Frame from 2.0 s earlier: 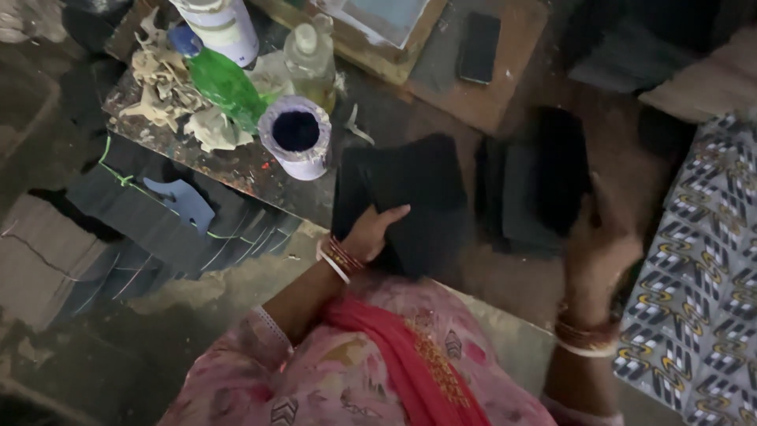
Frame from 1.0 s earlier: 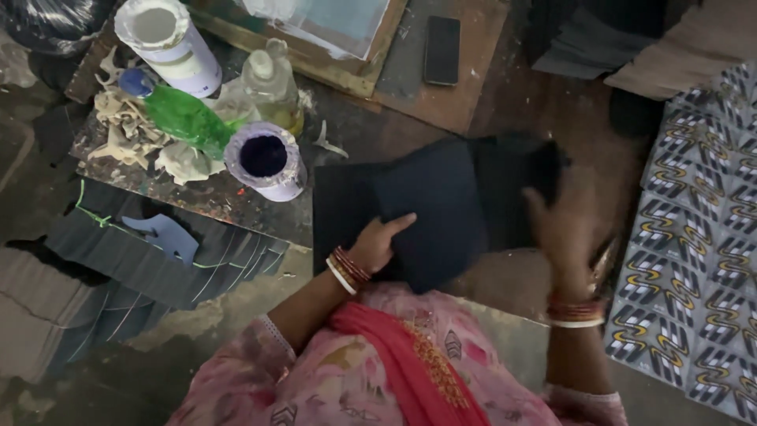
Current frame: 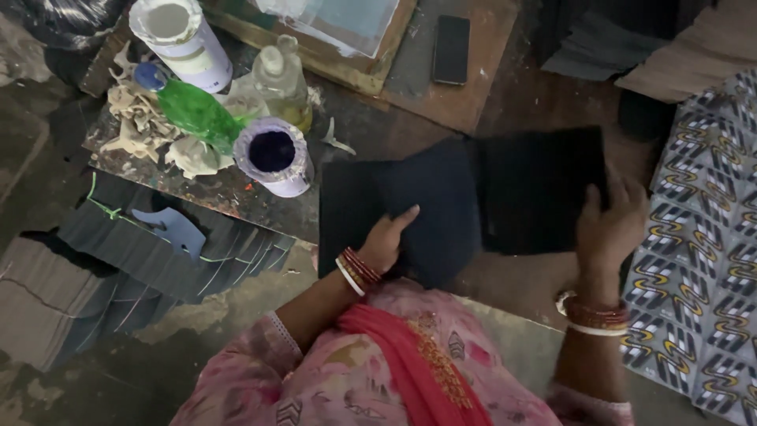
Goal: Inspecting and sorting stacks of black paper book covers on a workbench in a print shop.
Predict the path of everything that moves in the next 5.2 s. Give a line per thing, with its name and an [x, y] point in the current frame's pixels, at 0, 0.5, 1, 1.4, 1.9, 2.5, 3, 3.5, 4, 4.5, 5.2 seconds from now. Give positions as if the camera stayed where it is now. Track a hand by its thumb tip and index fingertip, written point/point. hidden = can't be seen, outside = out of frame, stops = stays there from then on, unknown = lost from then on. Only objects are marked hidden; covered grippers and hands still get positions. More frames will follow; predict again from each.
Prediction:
batch of black and navy covers: [431, 213] [431, 208] [435, 216] [446, 217] [437, 214] [442, 214] [434, 215] [445, 217] [367, 217] [392, 220] [385, 223]
left hand: [411, 215]/[423, 204] [411, 204]/[423, 202] [412, 210]/[425, 206] [417, 211]/[421, 208] [419, 207]/[424, 203] [422, 205]/[422, 205] [414, 202]/[419, 204] [421, 211]/[424, 200] [326, 206]/[312, 187] [360, 220]/[351, 210] [357, 223]/[369, 211]
right hand: [581, 189]/[599, 168] [576, 192]/[589, 180] [543, 198]/[545, 182] [478, 210]/[497, 191] [498, 216]/[499, 192] [496, 203]/[507, 192] [488, 206]/[495, 191] [481, 222]/[495, 200] [461, 214]/[472, 201] [427, 225]/[432, 214] [539, 202]/[560, 180]

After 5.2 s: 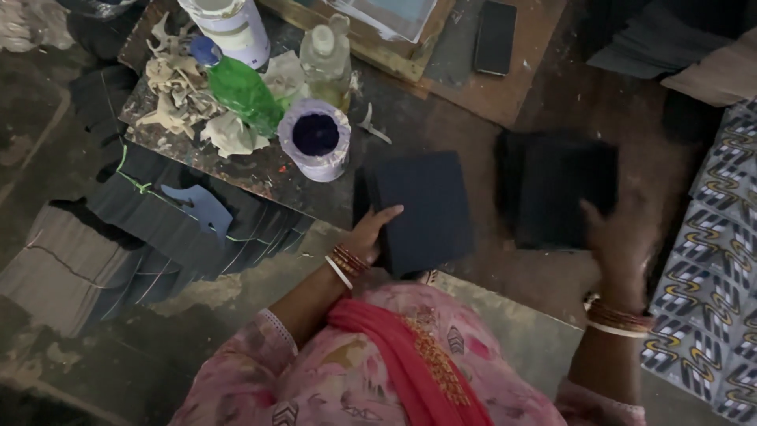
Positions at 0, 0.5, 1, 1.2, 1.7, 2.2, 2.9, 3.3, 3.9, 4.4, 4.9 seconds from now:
batch of black and navy covers: [423, 213] [430, 214] [425, 213] [432, 211] [436, 211] [427, 209] [436, 213] [466, 206] [447, 206] [440, 213] [460, 211]
left hand: [395, 211]/[406, 200] [404, 210]/[409, 200] [400, 225]/[404, 202] [398, 227]/[404, 204] [389, 236]/[408, 208] [380, 199]/[406, 194] [409, 214]/[415, 200] [432, 223]/[424, 186] [410, 225]/[419, 203] [402, 237]/[415, 215] [410, 239]/[434, 215]
right hand: [583, 201]/[607, 179] [565, 209]/[565, 186] [481, 207]/[491, 196] [599, 195]/[621, 174] [501, 200]/[510, 181] [406, 232]/[423, 208] [466, 211]/[465, 206] [489, 224]/[491, 207] [487, 213]/[492, 190] [586, 211]/[595, 188] [567, 217]/[580, 198]

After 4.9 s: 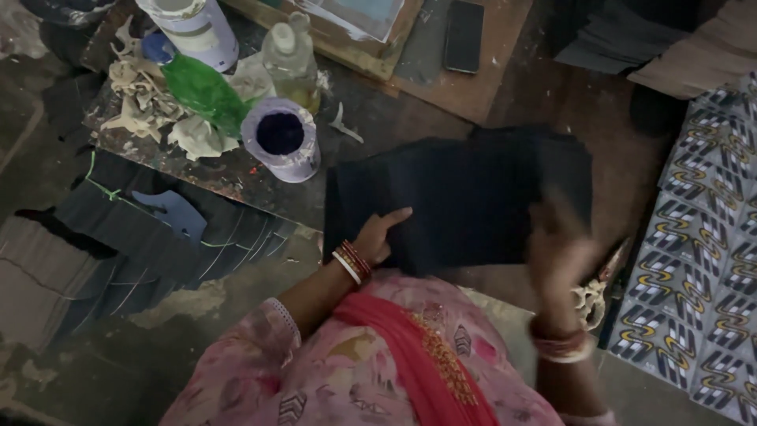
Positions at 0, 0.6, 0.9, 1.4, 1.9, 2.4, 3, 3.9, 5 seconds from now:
left hand: [390, 237]/[412, 213] [412, 217]/[425, 216] [408, 237]/[419, 217] [402, 226]/[413, 212] [409, 232]/[420, 215] [412, 228]/[421, 211] [408, 239]/[426, 215] [413, 234]/[426, 212] [411, 231]/[427, 209]
right hand: [539, 211]/[551, 192] [517, 197]/[522, 185] [594, 187]/[603, 187] [525, 198]/[540, 193] [486, 209]/[507, 187] [493, 196]/[512, 179] [495, 203]/[513, 186] [537, 198]/[559, 184] [519, 206]/[546, 186]

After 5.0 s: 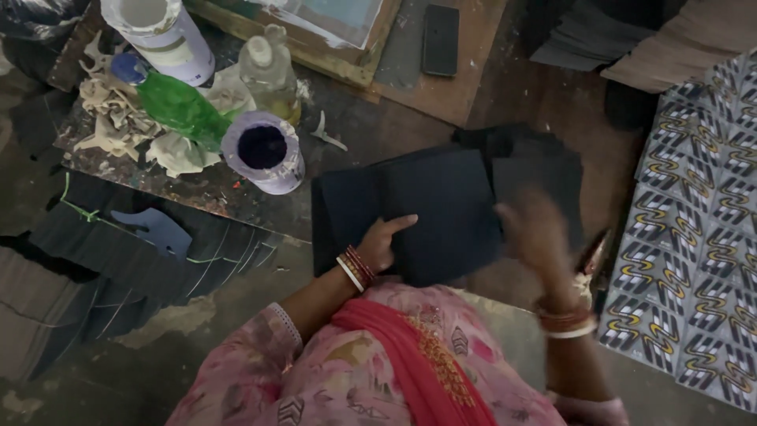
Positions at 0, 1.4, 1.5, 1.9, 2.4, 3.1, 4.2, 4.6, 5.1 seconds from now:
batch of black and navy covers: [440, 217] [439, 215] [439, 217] [437, 217] [445, 219] [424, 211] [423, 213] [435, 215] [440, 214]
right hand: [507, 209]/[532, 189] [495, 201]/[501, 183] [491, 200]/[502, 182] [512, 205]/[519, 186] [498, 205]/[508, 191] [555, 201]/[566, 199] [549, 203]/[560, 197] [480, 214]/[483, 197] [518, 203]/[541, 191]

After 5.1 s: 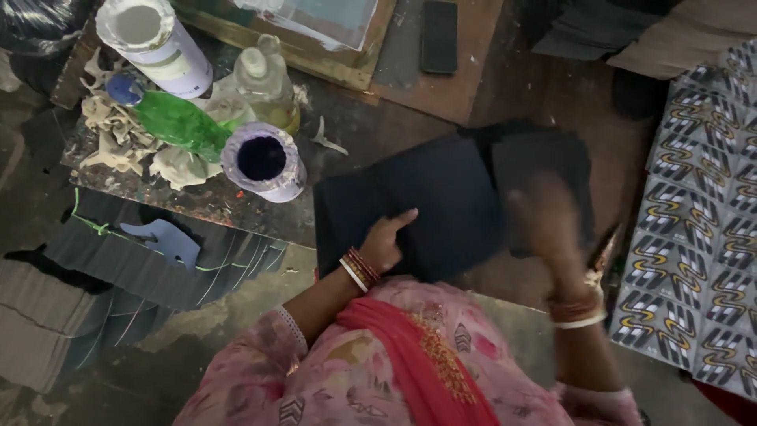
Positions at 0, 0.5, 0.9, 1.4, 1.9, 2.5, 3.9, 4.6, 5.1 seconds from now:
batch of black and navy covers: [442, 209] [439, 209] [438, 207] [437, 210] [430, 208] [442, 213] [418, 211] [436, 207] [434, 207]
left hand: [399, 237]/[420, 211] [398, 237]/[419, 208] [404, 236]/[426, 205] [400, 240]/[420, 206] [399, 236]/[418, 205] [423, 224]/[432, 210] [397, 228]/[407, 211] [414, 231]/[424, 219] [410, 231]/[424, 215]
right hand: [522, 195]/[545, 181] [564, 192]/[574, 169] [486, 202]/[491, 187] [569, 191]/[572, 169] [565, 192]/[576, 185] [477, 201]/[490, 181] [471, 198]/[474, 173] [504, 202]/[519, 180] [527, 190]/[556, 168]

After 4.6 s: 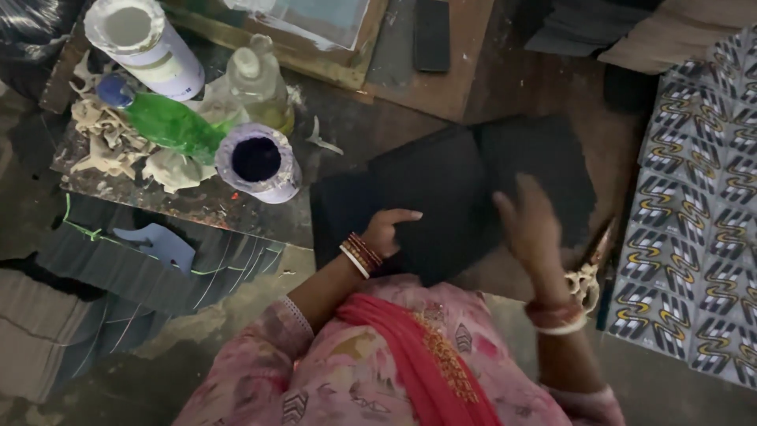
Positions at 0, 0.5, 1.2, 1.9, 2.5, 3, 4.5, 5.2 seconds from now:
batch of black and navy covers: [435, 206] [433, 206] [444, 204] [438, 204] [424, 195] hidden hidden hidden
loose pile of black covers: [537, 181] [537, 181] [537, 181] [537, 181] [537, 181] [537, 181] [606, 181] [554, 158]
left hand: [414, 230]/[423, 218] [410, 230]/[423, 214] [420, 233]/[437, 209] [414, 231]/[430, 200] [400, 225]/[412, 190] [429, 196]/[439, 179] [562, 188]/[540, 147] [512, 175]/[512, 111]
right hand: [503, 200]/[518, 179] [526, 188]/[554, 166] [483, 201]/[502, 181] [495, 195]/[503, 174] [570, 190]/[574, 171] [582, 184]/[599, 168] [622, 195]/[637, 162] [543, 200]/[575, 177]

